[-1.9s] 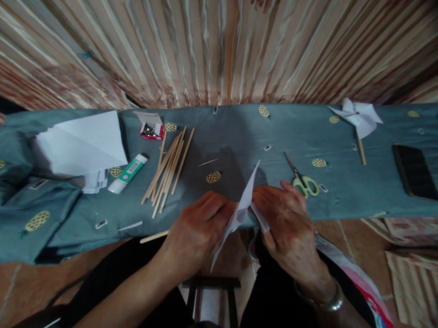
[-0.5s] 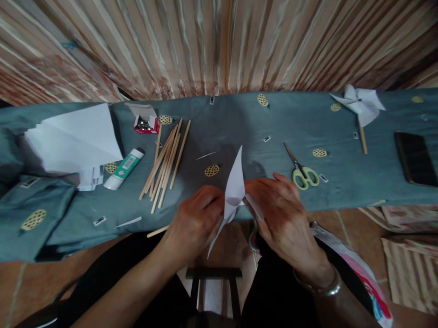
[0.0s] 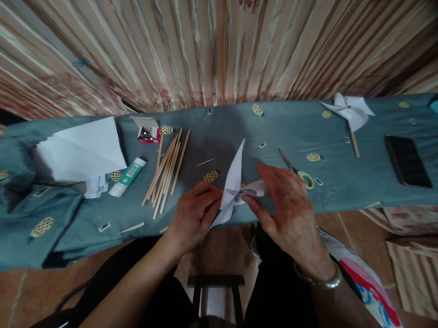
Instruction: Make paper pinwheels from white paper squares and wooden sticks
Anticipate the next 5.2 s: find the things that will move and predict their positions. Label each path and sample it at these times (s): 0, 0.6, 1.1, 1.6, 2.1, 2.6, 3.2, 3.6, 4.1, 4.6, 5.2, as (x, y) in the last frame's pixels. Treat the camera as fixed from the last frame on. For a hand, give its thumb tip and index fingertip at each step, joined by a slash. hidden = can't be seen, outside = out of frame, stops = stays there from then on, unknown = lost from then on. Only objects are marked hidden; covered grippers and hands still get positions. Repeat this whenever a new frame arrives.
white paper pinwheel on a wooden stick: (233, 193) (223, 167) (214, 155) (217, 150) (237, 135) (238, 132) (246, 138) (247, 140) (251, 141) (249, 142) (252, 145)
left hand: (222, 199)/(229, 200) (222, 181)/(220, 186) (201, 170)/(221, 160) (220, 169)/(231, 173) (232, 186)/(231, 181) (231, 188)/(230, 180) (235, 190)/(234, 183) (235, 189)/(234, 183) (237, 191)/(235, 185) (235, 191)/(235, 188) (235, 194)/(234, 192)
right hand: (249, 196)/(255, 166) (273, 177)/(272, 159) (223, 204)/(217, 201) (205, 217)/(201, 222) (218, 205)/(214, 211) (233, 199)/(226, 201) (270, 167)/(272, 158) (264, 171)/(264, 164) (248, 181)/(248, 181) (295, 165)/(289, 165) (293, 159)/(299, 150)

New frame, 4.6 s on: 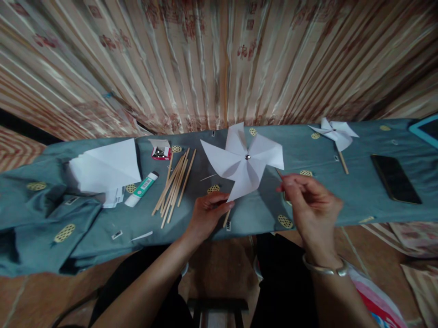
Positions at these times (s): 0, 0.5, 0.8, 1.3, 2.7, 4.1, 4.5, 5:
white paper pinwheel on a wooden stick: (246, 161) (249, 164) (246, 161) (246, 161) (249, 163) (246, 163) (260, 178) (267, 190)
left hand: (235, 203)/(235, 200) (235, 205)/(235, 204) (234, 202)/(232, 201) (234, 203)/(233, 198) (237, 205)/(237, 200) (234, 205)/(235, 205) (236, 212)/(236, 215) (236, 216)/(238, 217)
right hand: (284, 181)/(280, 181) (283, 176)/(288, 169) (280, 178)/(282, 172) (279, 177)/(272, 180) (253, 191)/(253, 202) (268, 182)/(263, 196) (287, 175)/(284, 167) (305, 176)/(281, 164)

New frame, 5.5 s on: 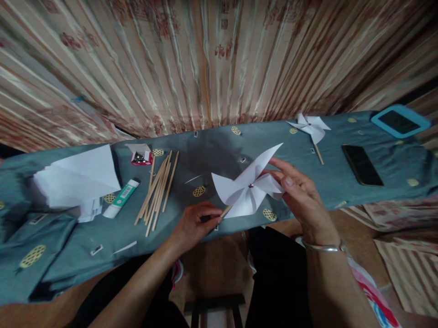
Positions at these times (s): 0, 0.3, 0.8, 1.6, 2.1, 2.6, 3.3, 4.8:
white paper pinwheel on a wooden stick: (249, 187) (248, 186) (247, 183) (241, 176) (237, 171) (237, 169) (231, 164) (233, 166)
left hand: (222, 218)/(226, 218) (222, 219)/(225, 219) (222, 217)/(223, 223) (219, 212)/(222, 210) (218, 210)/(221, 207) stops
right hand: (280, 179)/(267, 161) (269, 180)/(267, 160) (266, 177)/(265, 162) (256, 180)/(253, 176) (253, 183)/(251, 189) (237, 189)/(235, 196) (255, 177)/(254, 172) (221, 198)/(220, 207)

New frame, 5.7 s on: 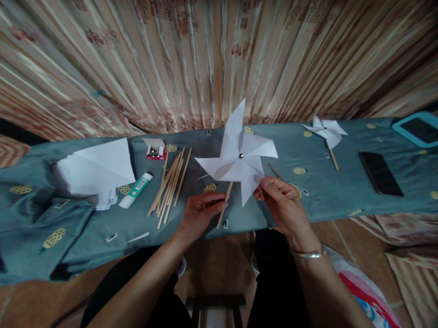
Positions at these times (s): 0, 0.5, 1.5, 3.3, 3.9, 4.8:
white paper pinwheel on a wooden stick: (240, 160) (240, 160) (227, 134) (325, 133) (305, 137) (305, 137)
left hand: (228, 204)/(228, 198) (229, 203)/(230, 198) (229, 187)/(227, 178) (231, 204)/(231, 193) (234, 206)/(238, 201) (237, 219)/(243, 220)
right hand: (260, 181)/(258, 187) (243, 190)/(241, 197) (223, 196)/(221, 201) (322, 156)/(329, 162) (277, 169)/(278, 169) (73, 218)/(91, 217)

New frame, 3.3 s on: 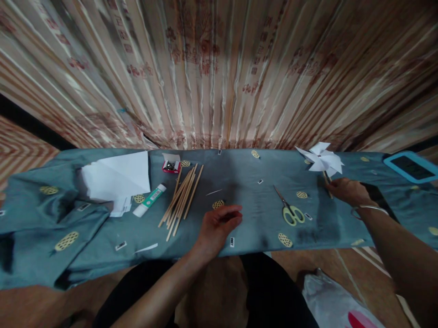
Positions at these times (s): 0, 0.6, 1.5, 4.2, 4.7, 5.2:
white paper pinwheel on a wooden stick: (324, 162) (313, 165) stops
white paper square: (120, 177) (120, 177) (120, 177) (121, 179) (120, 178) (110, 183)
left hand: (242, 220)/(242, 210) (245, 223)/(248, 218) (246, 236)/(252, 238) unknown
right hand: (323, 182)/(330, 189) (282, 191)/(283, 191) (106, 220)/(118, 221) (133, 197)/(137, 199) (132, 194)/(136, 196) (125, 185)/(136, 187)

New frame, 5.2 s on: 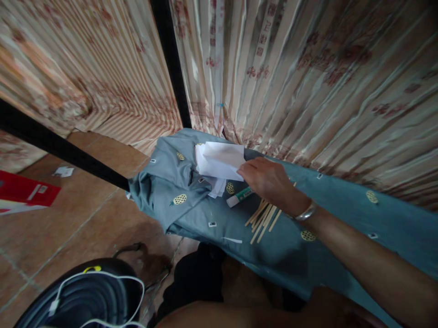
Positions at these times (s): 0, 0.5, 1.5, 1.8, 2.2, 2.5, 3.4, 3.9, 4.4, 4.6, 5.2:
white paper square: (223, 163) (370, 210) (340, 255) (337, 252) (329, 250) (329, 250) (329, 250) (332, 252) (335, 257) (336, 258) (344, 260)
left hand: outside (345, 267)/(354, 260) (316, 260)/(321, 233) (331, 286)/(351, 271) (332, 310)/(340, 274) (331, 312)/(339, 272) (326, 309)/(334, 272) (323, 303)/(335, 271) (281, 282)/(301, 261) (276, 282)/(298, 261) (294, 283)/(313, 256)
right hand: (243, 172)/(244, 175) (406, 256)/(398, 244) (359, 271)/(353, 272) (353, 263)/(351, 266) (351, 261)/(350, 265) (351, 261)/(350, 265) (354, 260)/(353, 265) (349, 274)/(364, 256) (380, 290)/(383, 269) (392, 294)/(381, 268) (366, 284)/(358, 276)

